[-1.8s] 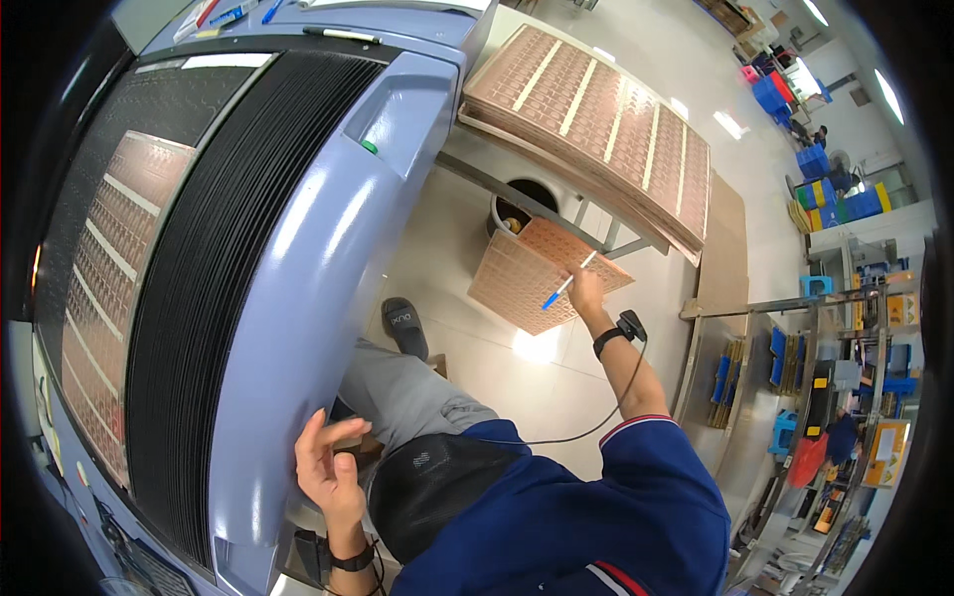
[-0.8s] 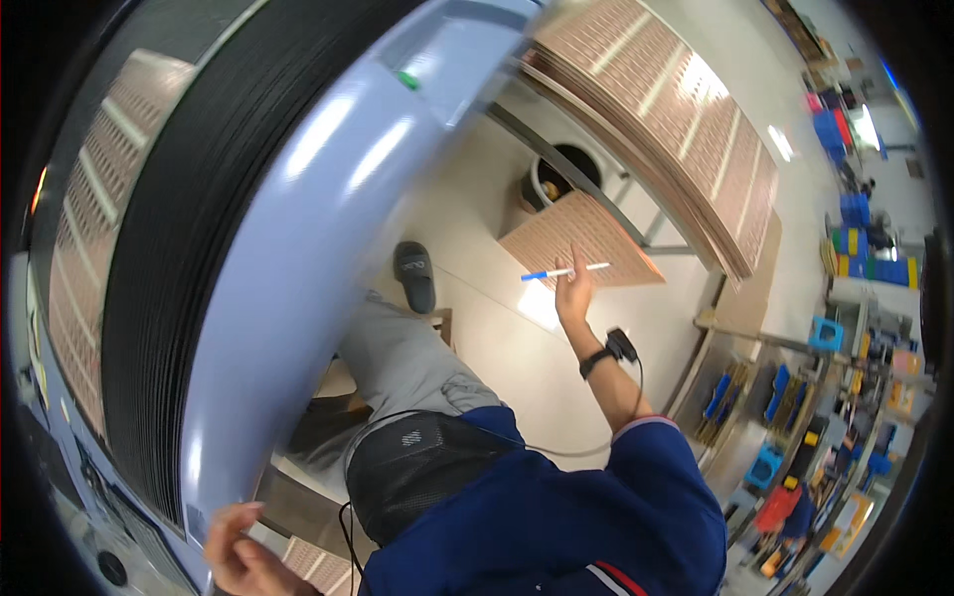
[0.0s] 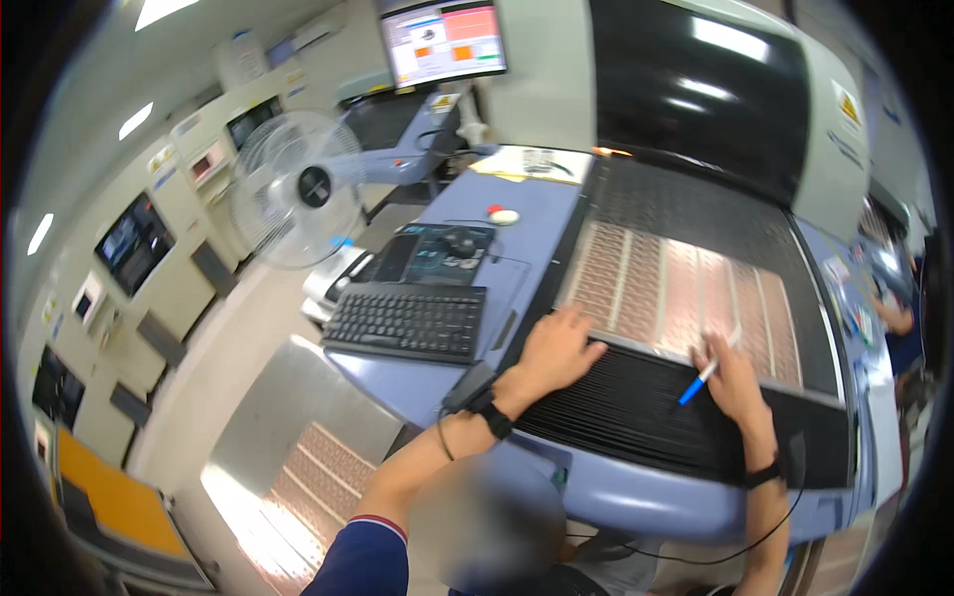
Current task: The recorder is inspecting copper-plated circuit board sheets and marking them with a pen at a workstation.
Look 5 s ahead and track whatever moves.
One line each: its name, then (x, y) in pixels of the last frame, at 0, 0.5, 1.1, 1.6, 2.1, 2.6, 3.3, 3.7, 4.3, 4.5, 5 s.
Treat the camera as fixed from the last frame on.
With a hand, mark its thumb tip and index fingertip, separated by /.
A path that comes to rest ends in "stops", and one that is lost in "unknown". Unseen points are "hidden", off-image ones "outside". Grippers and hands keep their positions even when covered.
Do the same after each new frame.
white pen with blue cap: (708, 370) (731, 360) (856, 227) (823, 332) (726, 368) (701, 389) (683, 382) (688, 371) (645, 381) (635, 381) (615, 367)
copper circuit board sheet: (683, 302) (688, 289) (809, 202) (711, 278) (696, 287) (709, 301) (718, 306) (709, 295) (757, 199) (757, 199) hidden
left hand: (600, 347)/(591, 321) (619, 307)/(603, 293) (654, 291)/(644, 267) (657, 326)/(647, 310) (611, 338)/(603, 300) (591, 341)/(580, 309) (414, 324)/(389, 303) (447, 326)/(437, 300) (623, 357)/(629, 349) (614, 352)/(617, 343) (596, 351)/(593, 339)
right hand: (707, 361)/(710, 344) (712, 357)/(718, 332) (846, 230)/(854, 224) (785, 326)/(773, 320) (717, 353)/(723, 338) (696, 374)/(708, 365) (671, 382)/(688, 363) (673, 366)/(690, 360) (636, 372)/(637, 356) (626, 367)/(631, 362) (611, 372)/(618, 367)

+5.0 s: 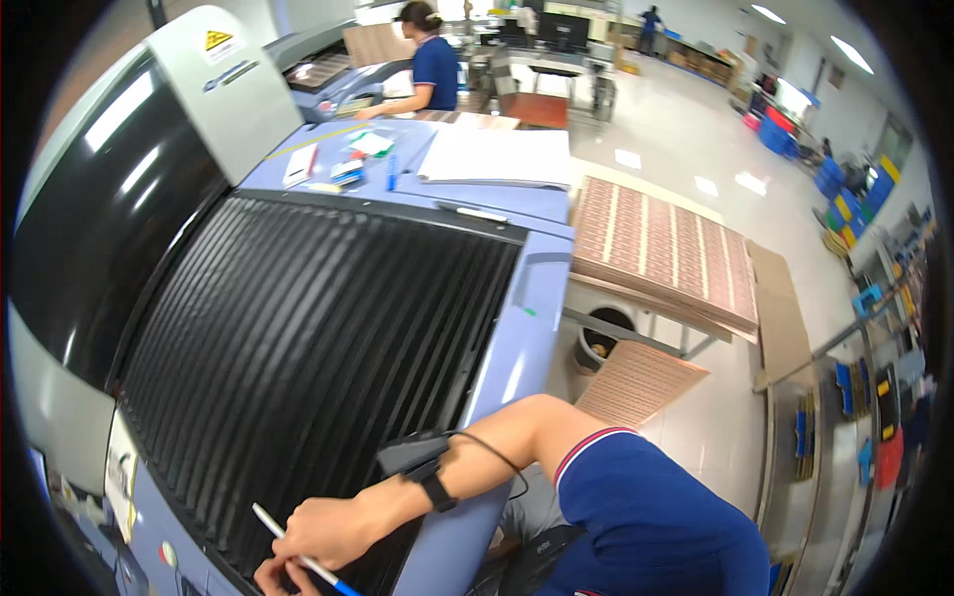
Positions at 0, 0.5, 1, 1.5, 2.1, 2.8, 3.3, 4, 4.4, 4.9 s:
white pen with blue cap: (304, 556) (291, 531) (279, 504) (279, 536) (288, 527) (316, 530) (325, 532) (314, 514) (274, 395) (310, 402)
left hand: (291, 562)/(279, 559) (286, 558)/(273, 555) (318, 573)/(300, 564) (616, 547)/(572, 535) (600, 560)/(570, 545) (593, 555)/(596, 557) (585, 536)/(577, 549) (549, 545)/(535, 554) (242, 526)/(237, 527) (270, 504)/(263, 503)
right hand: (309, 561)/(305, 552) (303, 565)/(298, 556) (274, 510)/(265, 503) (255, 504)/(254, 507) (274, 523)/(271, 521) (291, 540)/(279, 537) (297, 544)/(289, 541) (286, 527)/(278, 521) (243, 422)/(241, 416) (271, 420)/(271, 413)

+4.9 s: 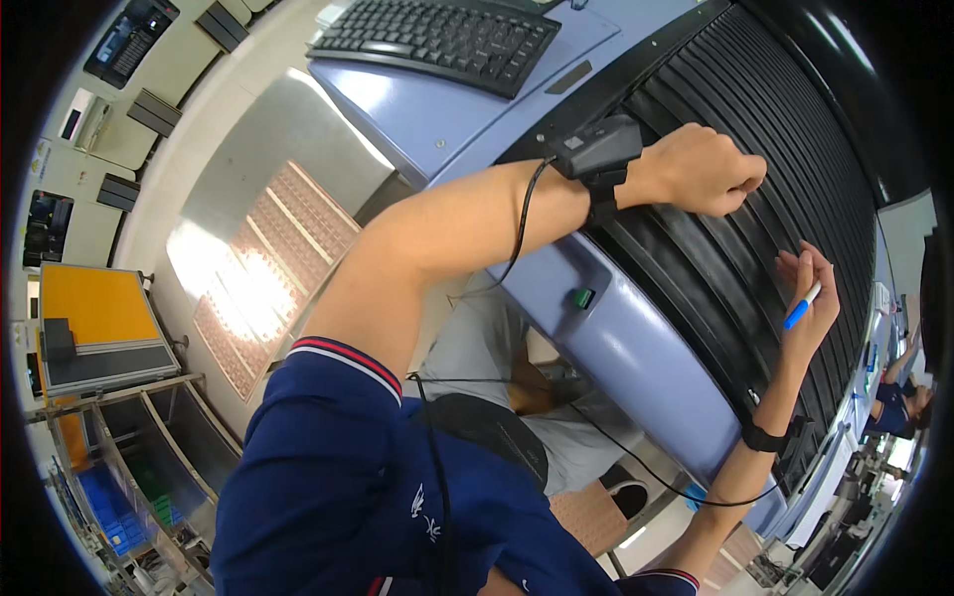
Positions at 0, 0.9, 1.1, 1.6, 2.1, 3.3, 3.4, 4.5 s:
white pen with blue cap: (805, 302) (806, 305) (808, 306) (817, 310) (794, 290) (790, 429) stops
copper circuit board sheet: hidden hidden (814, 92) (814, 92) (778, 179) (611, 199) (613, 198) (594, 184)
left hand: (741, 198)/(742, 189) (739, 191)/(739, 182) (739, 193)/(739, 185) (719, 150)/(716, 129) (699, 129)/(684, 104) (443, 166)/(453, 163) (439, 159)/(452, 163) (426, 155)/(434, 126)
right hand: (807, 255)/(799, 245) (810, 260)/(802, 250) (809, 263)/(801, 252) (823, 270)/(818, 259) (789, 268)/(802, 253) (769, 400)/(764, 397) (767, 400)/(763, 398) (754, 412)/(750, 409)

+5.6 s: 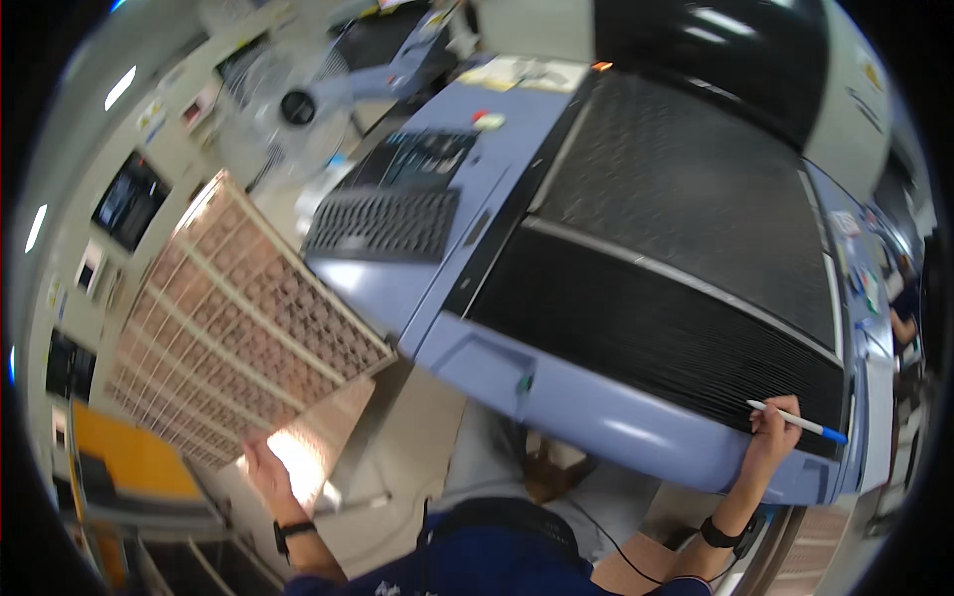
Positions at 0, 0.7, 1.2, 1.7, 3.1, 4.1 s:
white pen with blue cap: (796, 420) (807, 415) (811, 417) (771, 594) (799, 590) (739, 569)
copper circuit board sheet: (231, 331) (300, 432) (291, 432) (319, 403) stops
copper circuit board sheet: (817, 551) (817, 551) (817, 551) (817, 551) (871, 372) (825, 353)
left hand: (243, 446)/(248, 439) (307, 493)/(314, 490) (372, 410)/(353, 391) (361, 380)/(358, 375) (405, 323)/(417, 296) (403, 326)/(416, 305)
right hand: (771, 401)/(769, 405) (785, 398)/(779, 399) (793, 402)/(788, 400) (769, 589)/(787, 584) (840, 529)/(853, 511) (734, 519)/(744, 516)

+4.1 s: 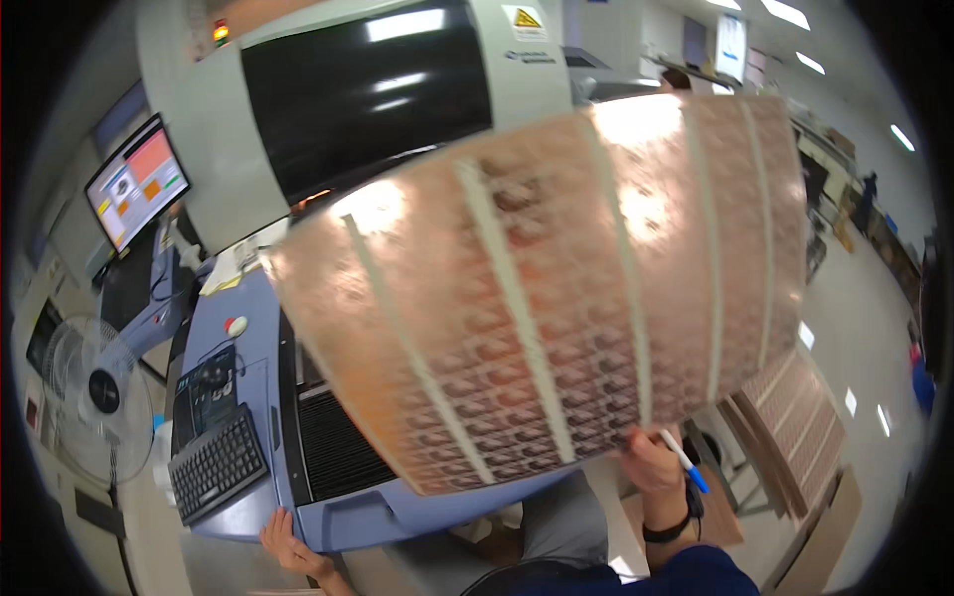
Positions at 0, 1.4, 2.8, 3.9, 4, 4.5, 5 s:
white pen with blue cap: (681, 457) (435, 173) (419, 389) (431, 415) (433, 416) (436, 412) (440, 411)
copper circuit board sheet: (559, 291) (400, 239) (419, 291) (327, 195) hidden hidden hidden
left hand: (289, 539)/(284, 517) (292, 534)/(291, 512) (210, 493)/(195, 482) (386, 397)/(383, 388) (389, 396)/(384, 388) (388, 393)/(385, 383) (398, 395)/(392, 389)
right hand: (632, 442)/(634, 435) (409, 170)/(420, 130) (404, 401)/(402, 355) (405, 405)/(387, 391) (407, 406)/(389, 392) (410, 401)/(395, 389) (413, 399)/(405, 391)

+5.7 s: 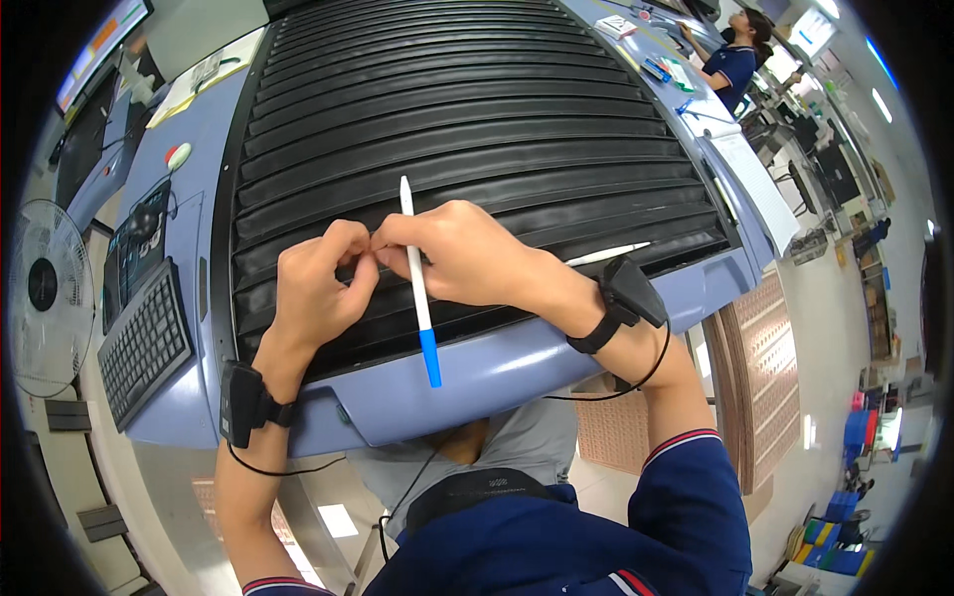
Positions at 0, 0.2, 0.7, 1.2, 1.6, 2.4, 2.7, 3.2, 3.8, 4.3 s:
white pen with blue cap: (419, 282) (417, 280) (436, 280) (443, 268) (475, 247) (471, 254) (463, 258) (437, 276) (422, 277) (427, 273)
left hand: (367, 252)/(366, 243) (366, 252)/(364, 243) (381, 252)/(378, 243) (390, 245)/(384, 233) (401, 229)/(391, 220) (403, 243)/(392, 243) (400, 241)/(391, 241) (388, 252)/(390, 245) stops
right hand: (396, 261)/(393, 252) (395, 262)/(393, 253) (402, 259)/(401, 248) (407, 246)/(393, 235) (425, 220)/(416, 207) (423, 227)/(420, 222) (417, 232)/(412, 225) (407, 251)/(403, 247) stops

